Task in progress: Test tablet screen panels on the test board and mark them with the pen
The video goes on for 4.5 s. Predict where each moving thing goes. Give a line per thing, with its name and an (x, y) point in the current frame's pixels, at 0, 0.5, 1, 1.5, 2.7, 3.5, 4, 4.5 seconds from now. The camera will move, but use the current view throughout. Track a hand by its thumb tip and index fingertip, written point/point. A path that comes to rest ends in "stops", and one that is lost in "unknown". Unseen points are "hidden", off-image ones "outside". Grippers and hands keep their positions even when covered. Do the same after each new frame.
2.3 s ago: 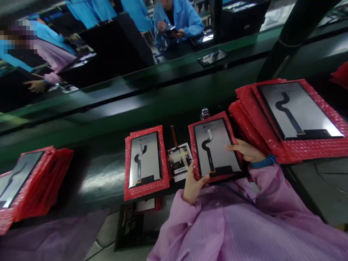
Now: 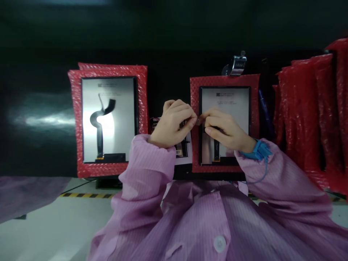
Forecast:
tablet screen panel with black flex cable: (225, 125) (225, 125) (225, 125) (225, 125) (225, 125) (225, 128) (225, 129) (207, 136)
orange test board ribbon cable: (196, 120) (196, 120) (197, 120) hidden (181, 122) (181, 122) (181, 122) hidden
left hand: (194, 117)/(194, 124) (194, 121)/(194, 127) (195, 120)/(194, 127) (196, 120)/(194, 126) (181, 149)/(182, 142) (185, 155)/(189, 143) (202, 163)/(207, 149) (179, 144)/(189, 127)
right hand: (206, 127)/(210, 135) (202, 125)/(205, 131) (202, 124)/(203, 130) (200, 124)/(202, 130) (239, 142)/(238, 128) (243, 156)/(249, 140) (244, 156)/(250, 139) outside/(233, 204)

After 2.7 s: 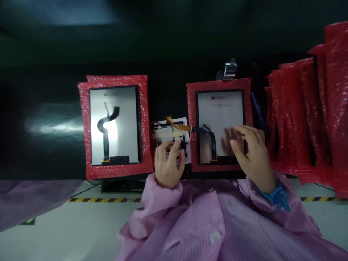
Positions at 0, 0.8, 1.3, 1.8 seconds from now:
tablet screen panel with black flex cable: (221, 128) (220, 129) (221, 129) (201, 136)
left hand: (180, 150)/(181, 143) (184, 156)/(188, 144) (200, 162)/(204, 149) (176, 144)/(186, 129)
right hand: (233, 141)/(232, 129) (239, 154)/(244, 139) (240, 154)/(245, 138) (215, 253)/(218, 190)

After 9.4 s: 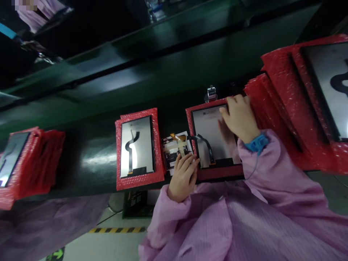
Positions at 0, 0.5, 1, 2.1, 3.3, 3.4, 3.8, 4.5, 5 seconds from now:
tablet screen panel with black flex cable: (215, 136) (214, 135) (214, 135) (214, 137) (141, 149) (135, 150) stops
red bubble wrap sleeve: (215, 140) (215, 140) (215, 140) (215, 140) (143, 152) (138, 153) stops
tablet screen panel with black flex cable: (331, 91) (331, 91) (331, 91) (331, 91) (331, 91) (331, 91) (331, 91) outside (260, 134)
red bubble wrap sleeve: (324, 98) (324, 98) (324, 98) (324, 98) (324, 98) (324, 98) (324, 98) outside (267, 148)
left hand: (193, 168)/(200, 158) (185, 137)/(188, 142) (187, 140)/(188, 144) (217, 164)/(204, 144) unknown
right hand: (219, 111)/(219, 108) (194, 137)/(196, 140) (192, 142)/(193, 145) (224, 101)/(223, 103) (208, 119)/(204, 116) (210, 127)/(207, 122) (289, 159)/(316, 145) outside (295, 213)/(285, 198)

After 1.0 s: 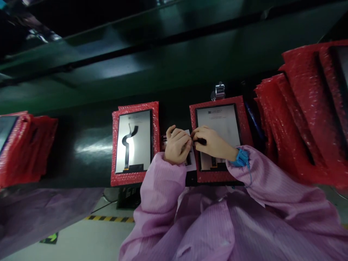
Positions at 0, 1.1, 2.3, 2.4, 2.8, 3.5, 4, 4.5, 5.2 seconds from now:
tablet screen panel with black flex cable: (219, 136) (218, 138) (140, 144) (133, 145) stops
red bubble wrap sleeve: (220, 139) (219, 142) (142, 148) (136, 148) stops
tablet screen panel with black flex cable: (343, 80) (343, 80) (343, 80) (343, 80) (343, 80) outside (271, 143) (219, 139) (218, 135)
red bubble wrap sleeve: (334, 98) (334, 98) (334, 98) (334, 98) (334, 98) outside (280, 160) (221, 151) (219, 142)
left hand: (189, 140)/(190, 144) (219, 168)/(207, 146) unknown
right hand: (195, 143)/(195, 146) (232, 101)/(230, 103) (214, 120)/(210, 116) (216, 128)/(212, 123) (302, 173)/(342, 164) outside (310, 238)/(300, 220) (241, 157)/(241, 140) (239, 157)/(241, 140)

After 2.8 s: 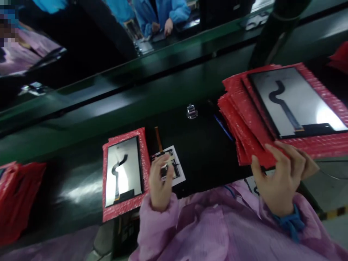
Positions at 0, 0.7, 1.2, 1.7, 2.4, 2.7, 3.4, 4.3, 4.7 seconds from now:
tablet screen panel with black flex cable: (295, 102) (288, 108) (222, 141) (200, 148) stops
red bubble wrap sleeve: (296, 109) (291, 115) (226, 151) (202, 157) (199, 150) stops
blue marker pen: (223, 128) (223, 128) (223, 128) (223, 128) (223, 128) (222, 126) (227, 167) (221, 165) (222, 165)
left hand: (170, 166)/(169, 159) (272, 144)/(273, 141) (212, 162)/(209, 159) (189, 167)/(186, 162) (190, 175)/(186, 164) (194, 176)/(194, 168) (215, 179)/(220, 179) (195, 183)/(199, 185) (196, 183)/(200, 185)
right hand: (254, 159)/(263, 145) (302, 160)/(291, 155) (258, 203)/(248, 191) (217, 158)/(217, 144) (217, 159)/(217, 145) (224, 139)/(225, 129) (211, 173)/(217, 178) (205, 160)/(211, 168) (206, 161)/(210, 167)

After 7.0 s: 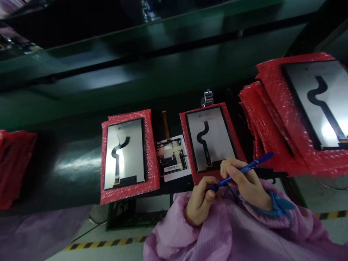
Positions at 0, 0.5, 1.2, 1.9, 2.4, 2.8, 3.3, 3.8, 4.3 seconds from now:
blue marker pen: (242, 171) (238, 166) (233, 119) stops
orange test board ribbon cable: (166, 125) (166, 125) (166, 125) (164, 121) (185, 136) (187, 138) stops
left hand: (212, 193)/(218, 185) (217, 182)/(203, 152) (169, 132)/(162, 118) (164, 120)/(170, 124) (186, 135)/(186, 138) (188, 139)/(187, 143) (188, 139)/(188, 144) (189, 141)/(188, 144) (191, 139)/(189, 142)
right hand: (224, 166)/(226, 181) (211, 168)/(200, 177) (203, 144)/(202, 122) (201, 140)/(202, 113) (196, 139)/(201, 143) (194, 140)/(198, 144) stops

